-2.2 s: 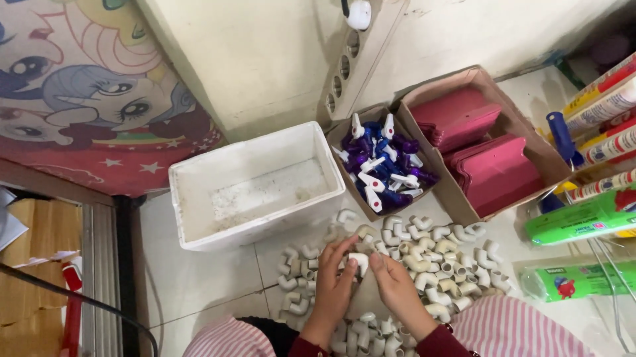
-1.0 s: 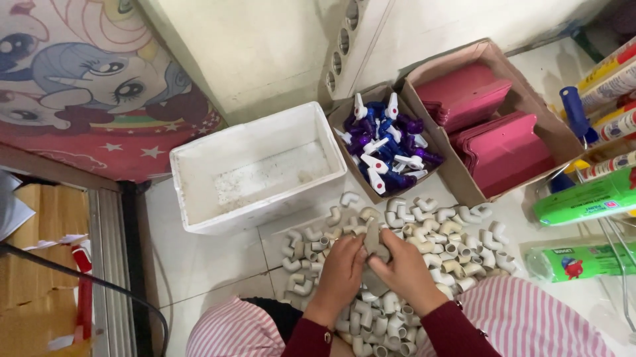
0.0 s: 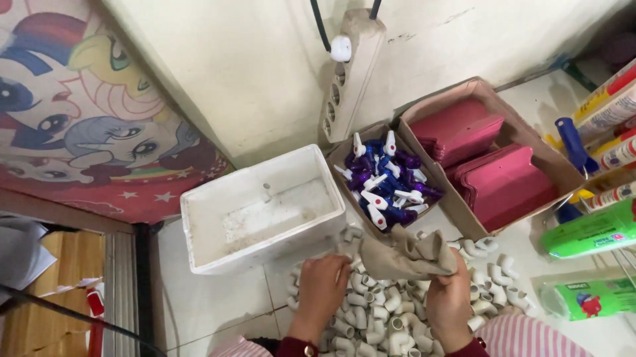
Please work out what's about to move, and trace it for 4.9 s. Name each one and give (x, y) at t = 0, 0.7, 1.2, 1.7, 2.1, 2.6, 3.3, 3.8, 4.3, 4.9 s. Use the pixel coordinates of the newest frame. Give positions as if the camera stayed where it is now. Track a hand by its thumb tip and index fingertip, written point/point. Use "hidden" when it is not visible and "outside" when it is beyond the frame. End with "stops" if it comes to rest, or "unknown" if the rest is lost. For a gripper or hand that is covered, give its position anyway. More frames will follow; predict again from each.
grey-beige cloth: (407, 256) (405, 278) (388, 285) (365, 277) (381, 282) (403, 316) (378, 314) (389, 324) (367, 305) (385, 291)
white PVC elbow fitting: (266, 192) (275, 207) stops
cream PVC elbow fitting: hidden (334, 275) (341, 274) (347, 273) (357, 273) (364, 268) (374, 260) (376, 269) (376, 272) (376, 275)
left hand: (348, 265)/(352, 263) (350, 277)/(349, 277) (340, 290)/(357, 278) (359, 281)/(360, 262) (368, 281)/(363, 264) (390, 310)/(395, 303) (360, 282)/(366, 258) (364, 279)/(374, 266) (355, 276)/(358, 260) (380, 281)/(377, 269)
right hand: (439, 270)/(431, 248) (420, 262)/(414, 238) (397, 273)/(387, 252) (365, 293)/(363, 265) (377, 277)/(371, 268) (393, 284)/(397, 279) (373, 271)/(363, 265) (370, 276)/(360, 278) (364, 284)/(364, 262) (398, 266)/(382, 263)

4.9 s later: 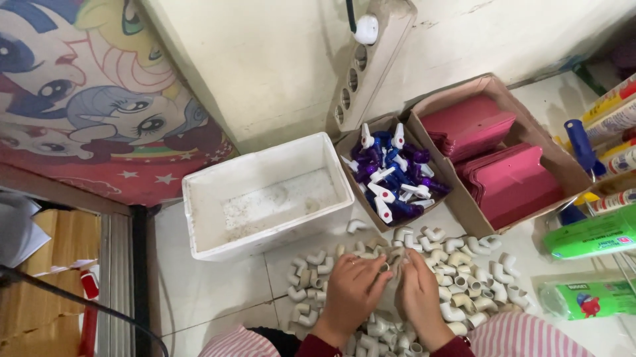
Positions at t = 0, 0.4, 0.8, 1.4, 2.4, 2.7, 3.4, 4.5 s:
grey-beige cloth: (393, 283) (441, 260) (440, 263) (361, 271) (382, 267) (380, 274) (378, 277) (403, 268)
cream PVC elbow fitting: (383, 267) (266, 181) (279, 191) (295, 205) stops
left hand: (390, 272)/(389, 260) (318, 228)/(320, 218) (336, 264)/(343, 256) (370, 281)/(378, 274) (366, 254)/(380, 263) (375, 260)/(381, 279) (370, 266)/(376, 287) (347, 270)/(350, 262)
right hand: (407, 259)/(390, 255) (477, 240)/(462, 231) (472, 245)/(456, 236) (360, 287)/(358, 251) (376, 262)/(383, 232) (377, 267)/(378, 251) (375, 268)/(375, 262) (419, 241)/(407, 243)

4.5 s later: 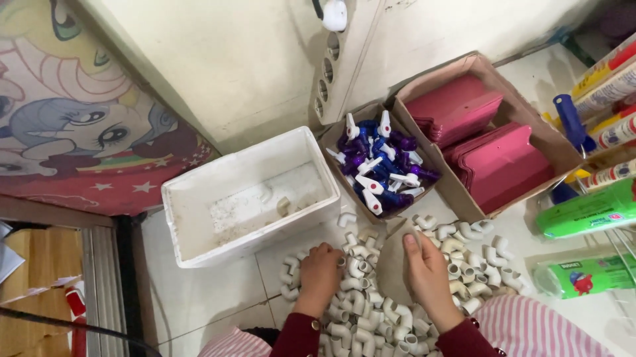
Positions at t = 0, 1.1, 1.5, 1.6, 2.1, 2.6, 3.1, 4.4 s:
grey-beige cloth: (394, 266) (385, 279) (370, 275) (371, 275) (375, 279) (370, 280) (371, 273) (356, 260)
white PVC elbow fitting: (338, 261) (371, 260) (357, 250) (358, 250) (367, 258) (361, 260) (362, 243) hidden
left hand: (340, 269)/(342, 260) (365, 256)/(373, 262) (354, 252)/(364, 245) (355, 251)/(369, 247) (364, 252)/(374, 253) (361, 248)/(372, 238) (361, 253)/(364, 244) (367, 276)/(366, 266)
right hand: (409, 237)/(396, 239) (392, 246)/(383, 253) (359, 271)/(361, 243) (363, 269)/(365, 247) (385, 247)/(372, 255) (369, 260)/(366, 250) (379, 264)/(372, 256) (366, 263)/(358, 243)

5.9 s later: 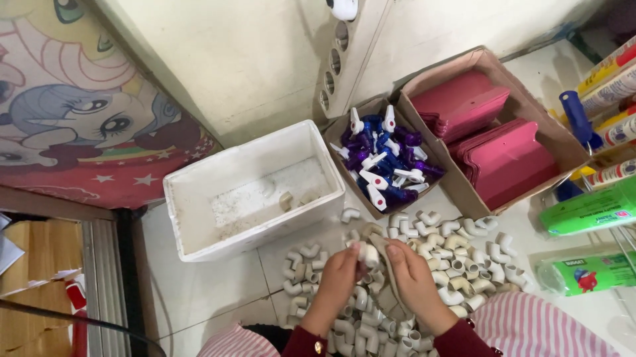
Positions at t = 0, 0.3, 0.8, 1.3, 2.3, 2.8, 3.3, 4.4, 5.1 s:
grey-beige cloth: (385, 268) (375, 255) (397, 263) (385, 268) (391, 260) (376, 253) (367, 264) (377, 265) (396, 261)
white PVC elbow fitting: (368, 255) (371, 258) (377, 265) (326, 239) (245, 198) stops
cream PVC elbow fitting: hidden hidden hidden hidden (358, 248) (371, 265) (359, 270) hidden (379, 251)
left hand: (355, 243)/(367, 267) (366, 256)/(368, 274) (369, 250)/(377, 272) (298, 269)/(288, 262) (360, 258)/(365, 239) (381, 268)/(377, 270) (363, 270)/(358, 273) (380, 273)/(365, 244) (370, 249)/(370, 257)
right hand: (391, 247)/(379, 242) (391, 268)/(372, 238) (393, 251)/(387, 253) (382, 255)/(375, 254) (402, 255)/(385, 229) (378, 256)/(373, 239) (368, 265)/(356, 240) (379, 274)/(368, 245) (395, 244)/(387, 251)

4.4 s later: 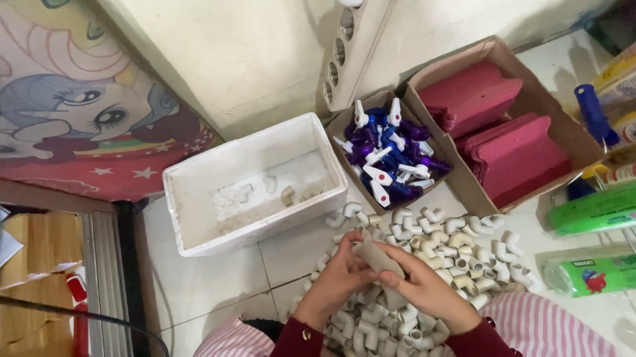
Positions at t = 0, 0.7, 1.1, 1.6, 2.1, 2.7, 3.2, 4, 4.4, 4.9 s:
grey-beige cloth: (379, 264) (398, 259) (379, 264) (388, 259) (411, 292) (387, 285) (394, 286) (403, 269) (386, 267) (390, 267)
cream PVC elbow fitting: hidden (381, 249) (377, 255) (372, 262) (395, 278) (231, 204) stops
white PVC elbow fitting: hidden hidden hidden hidden hidden hidden hidden (394, 264) (388, 238) (375, 259)
left hand: (381, 272)/(366, 242) (371, 248)/(371, 255) (369, 249)/(382, 247) (362, 243)/(369, 271) (392, 287)/(392, 269) (341, 235)/(347, 236) (331, 246)/(330, 233) (387, 278)/(387, 266) (375, 261)/(382, 248) (373, 252)/(368, 272)
right hand: (380, 273)/(370, 243) (397, 243)/(389, 249) (377, 263)/(372, 239) (388, 251)/(384, 225) (394, 257)/(401, 270) (372, 261)/(369, 267) (381, 260)/(380, 254) (405, 226)/(414, 257) (377, 253)/(379, 227) (388, 252)/(403, 272)

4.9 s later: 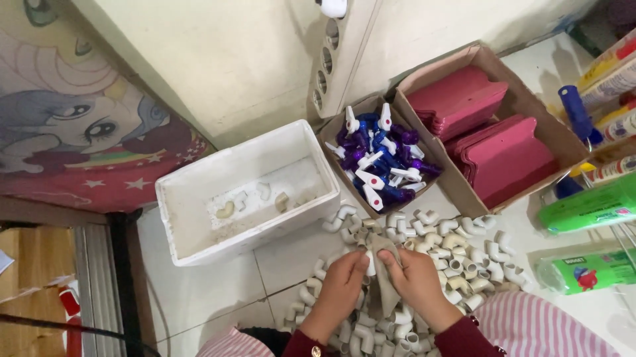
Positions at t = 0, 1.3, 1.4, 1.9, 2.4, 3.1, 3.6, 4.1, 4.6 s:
grey-beige cloth: (385, 270) (384, 285) (386, 284) (374, 279) (392, 267) (377, 267) (374, 282) (388, 289) (384, 253)
white PVC elbow fitting: (370, 263) (371, 268) (371, 265) (368, 254) (303, 238) (285, 191) stops
white PVC elbow fitting: hidden hidden hidden hidden hidden hidden (357, 284) (383, 266) (373, 253)
left hand: (367, 255)/(363, 276) (366, 248)/(371, 278) (367, 247)/(386, 245) (359, 251)/(371, 267) (319, 237)/(315, 215) (331, 255)/(334, 230) (365, 282)/(369, 275) (385, 282)/(378, 265) (378, 264)/(371, 253)
right hand: (382, 255)/(398, 275) (381, 251)/(372, 253) (392, 244)/(376, 248) (367, 269)/(369, 245) (399, 240)/(407, 268) (381, 246)/(373, 260) (368, 267)/(365, 245) (412, 232)/(390, 249) (383, 254)/(373, 231)

